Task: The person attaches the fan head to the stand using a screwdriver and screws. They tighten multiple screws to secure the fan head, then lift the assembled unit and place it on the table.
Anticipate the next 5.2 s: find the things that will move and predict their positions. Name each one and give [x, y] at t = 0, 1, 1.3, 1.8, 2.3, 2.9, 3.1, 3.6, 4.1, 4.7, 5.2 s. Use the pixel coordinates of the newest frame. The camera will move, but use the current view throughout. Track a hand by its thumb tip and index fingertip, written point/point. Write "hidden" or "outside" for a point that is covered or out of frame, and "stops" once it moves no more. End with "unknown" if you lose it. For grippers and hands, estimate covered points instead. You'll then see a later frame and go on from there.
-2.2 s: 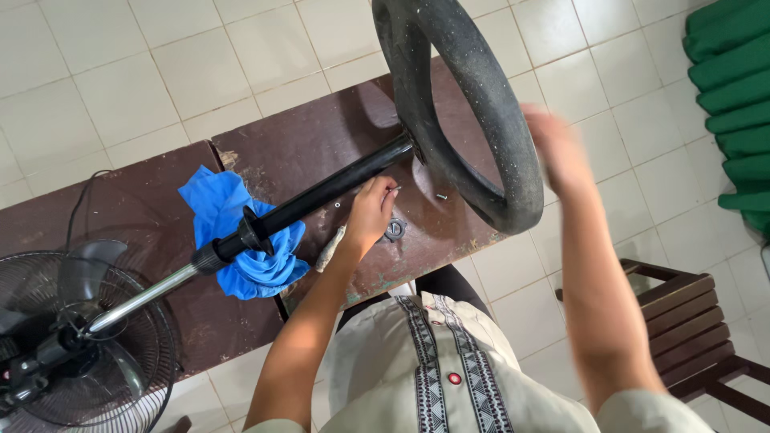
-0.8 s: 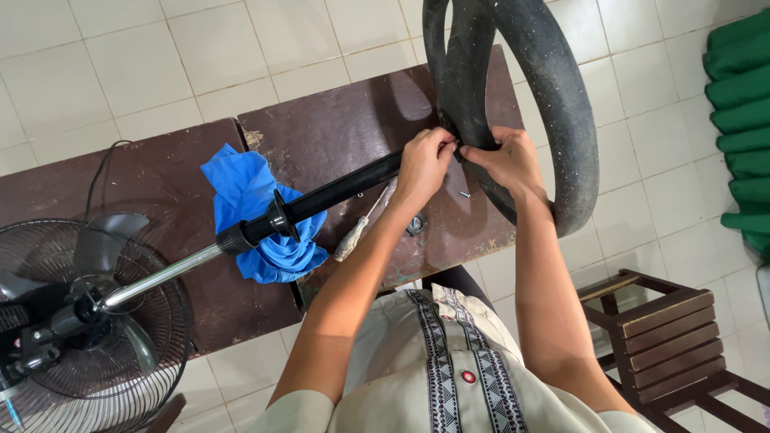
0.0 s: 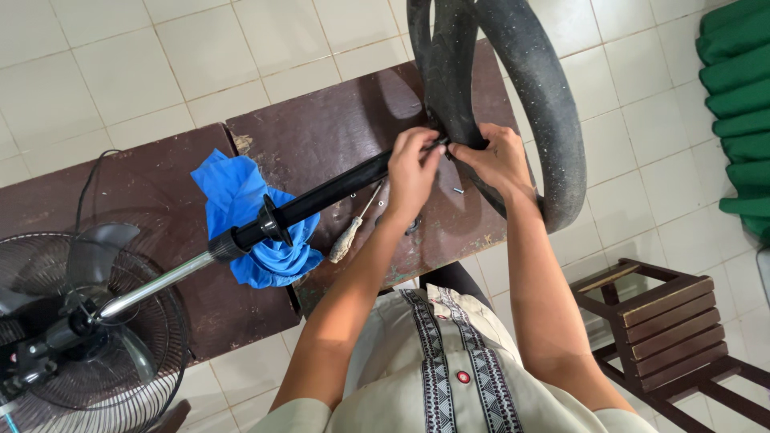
screwdriver with pale handle: [356, 223] [356, 223] [356, 223] [356, 223] [356, 223] [356, 223] [356, 223] [362, 218] [392, 189] [391, 190] [391, 184]
left hand: [439, 146]/[434, 132] [443, 144]/[443, 137] [443, 144]/[443, 137] [442, 143]/[435, 127] [442, 143]/[441, 137] [439, 137]/[438, 132] [412, 164]/[407, 154] [357, 237]/[347, 227] [378, 200]/[372, 188] [377, 199]/[370, 186] [374, 191]/[369, 183]

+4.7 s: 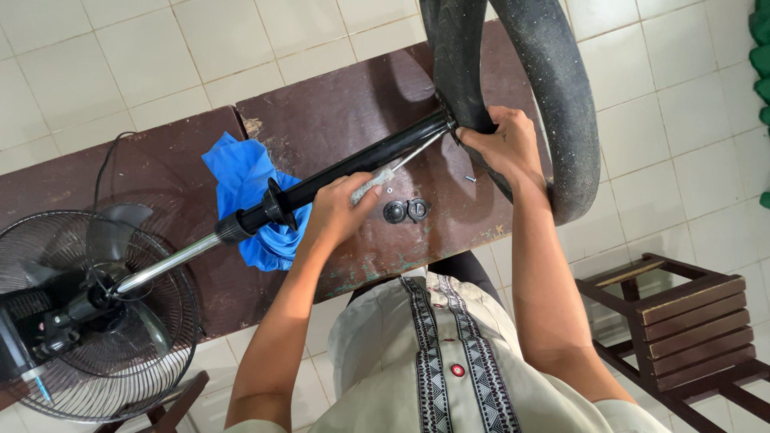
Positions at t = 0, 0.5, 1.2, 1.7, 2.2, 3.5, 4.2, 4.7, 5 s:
screwdriver with pale handle: [385, 177] [386, 170] [383, 159] stops
left hand: [379, 187]/[372, 174] [376, 179]/[372, 170] [377, 168]/[370, 159] [379, 173]/[373, 160] [383, 168]/[375, 156] [385, 161]/[391, 149] [403, 158]/[395, 153] [407, 163]/[394, 152] [392, 163]/[395, 152]

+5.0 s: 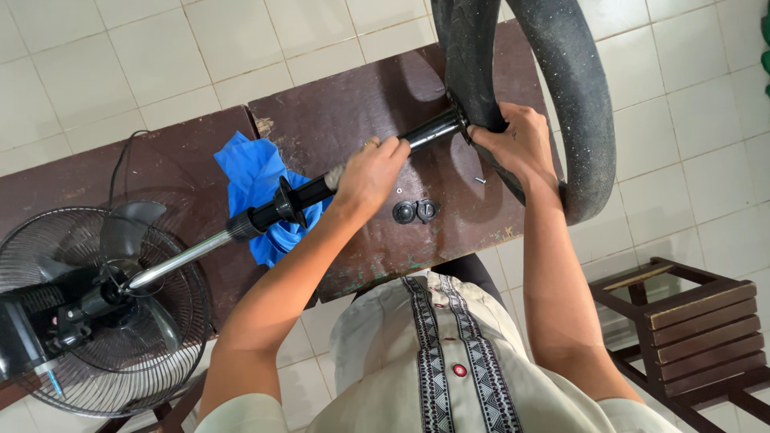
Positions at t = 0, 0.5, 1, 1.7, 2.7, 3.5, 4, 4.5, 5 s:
left hand: [398, 162]/[403, 150] [399, 162]/[407, 143] [400, 159]/[392, 146] [393, 152]/[400, 131] [405, 163]/[403, 154] [405, 169]/[403, 157] [407, 167]/[389, 152] [395, 158]/[397, 148] [397, 161]/[393, 153]

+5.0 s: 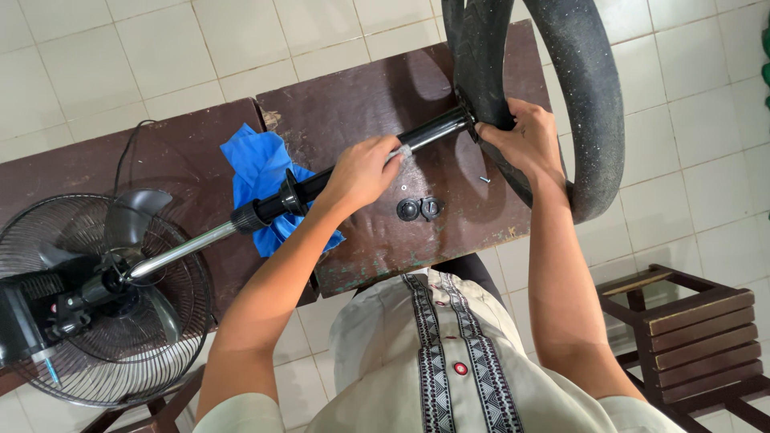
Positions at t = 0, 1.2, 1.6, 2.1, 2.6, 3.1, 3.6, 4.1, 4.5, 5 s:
left hand: [403, 156]/[398, 148] [407, 154]/[390, 139] [405, 164]/[400, 151] [401, 165]/[396, 152] [400, 165]/[396, 149] [393, 171]/[394, 154] [407, 165]/[397, 155] [401, 164]/[387, 137] [409, 159]/[400, 162] [409, 165]/[395, 149]

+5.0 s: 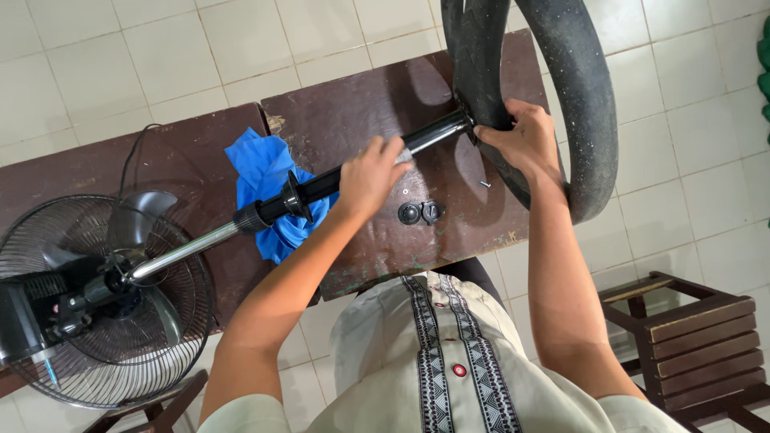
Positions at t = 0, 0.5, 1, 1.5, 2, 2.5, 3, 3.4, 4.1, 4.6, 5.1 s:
left hand: [408, 165]/[394, 149] [416, 164]/[404, 159] [413, 155]/[407, 168] [410, 159]/[405, 145] [402, 160]/[417, 153] [408, 158]/[409, 161] [406, 155]/[410, 160] [407, 154]/[408, 162] [406, 163]/[404, 156] [411, 160]/[414, 148] [413, 176]/[404, 145]
right hand: [480, 133]/[490, 119] [480, 134]/[490, 119] [481, 132]/[491, 119] [479, 136]/[490, 123] [481, 132]/[491, 119] [476, 133]/[487, 119] [475, 134]/[485, 117] [477, 132]/[487, 121] [475, 134]/[488, 123] [475, 135]/[488, 125] [481, 136]/[511, 96]

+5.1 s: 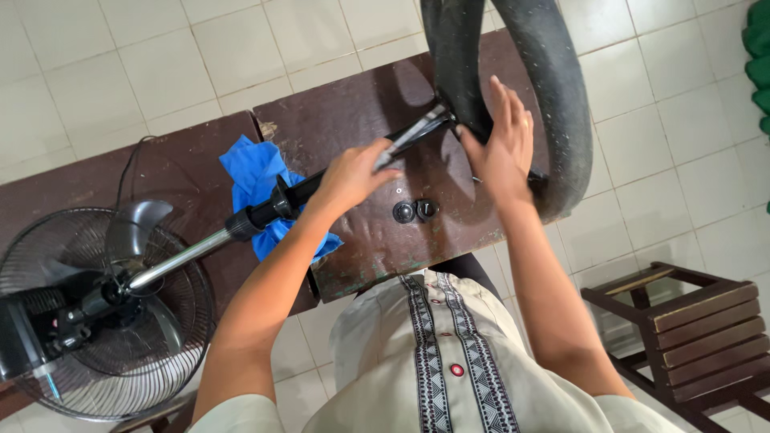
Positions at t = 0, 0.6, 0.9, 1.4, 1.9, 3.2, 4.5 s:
black pedestal fan with base: [284, 203] [278, 210] [264, 206] [268, 200] [287, 206] [288, 196] [371, 172]
screwdriver with pale handle: [387, 154] [366, 160] [352, 148] [364, 151] [382, 149] [375, 197] [375, 197]
left hand: [400, 175]/[389, 145] [368, 177]/[357, 161] [358, 166]/[344, 152] [369, 172]/[355, 156] [389, 170]/[374, 157] [370, 200]/[359, 192] [571, 63]/[584, 48]
right hand: [464, 132]/[490, 91] [512, 202]/[546, 186] [523, 177]/[559, 163] [533, 110]/[561, 92] [543, 70]/[582, 36] [467, 122]/[488, 104] [564, 183]/[565, 175]

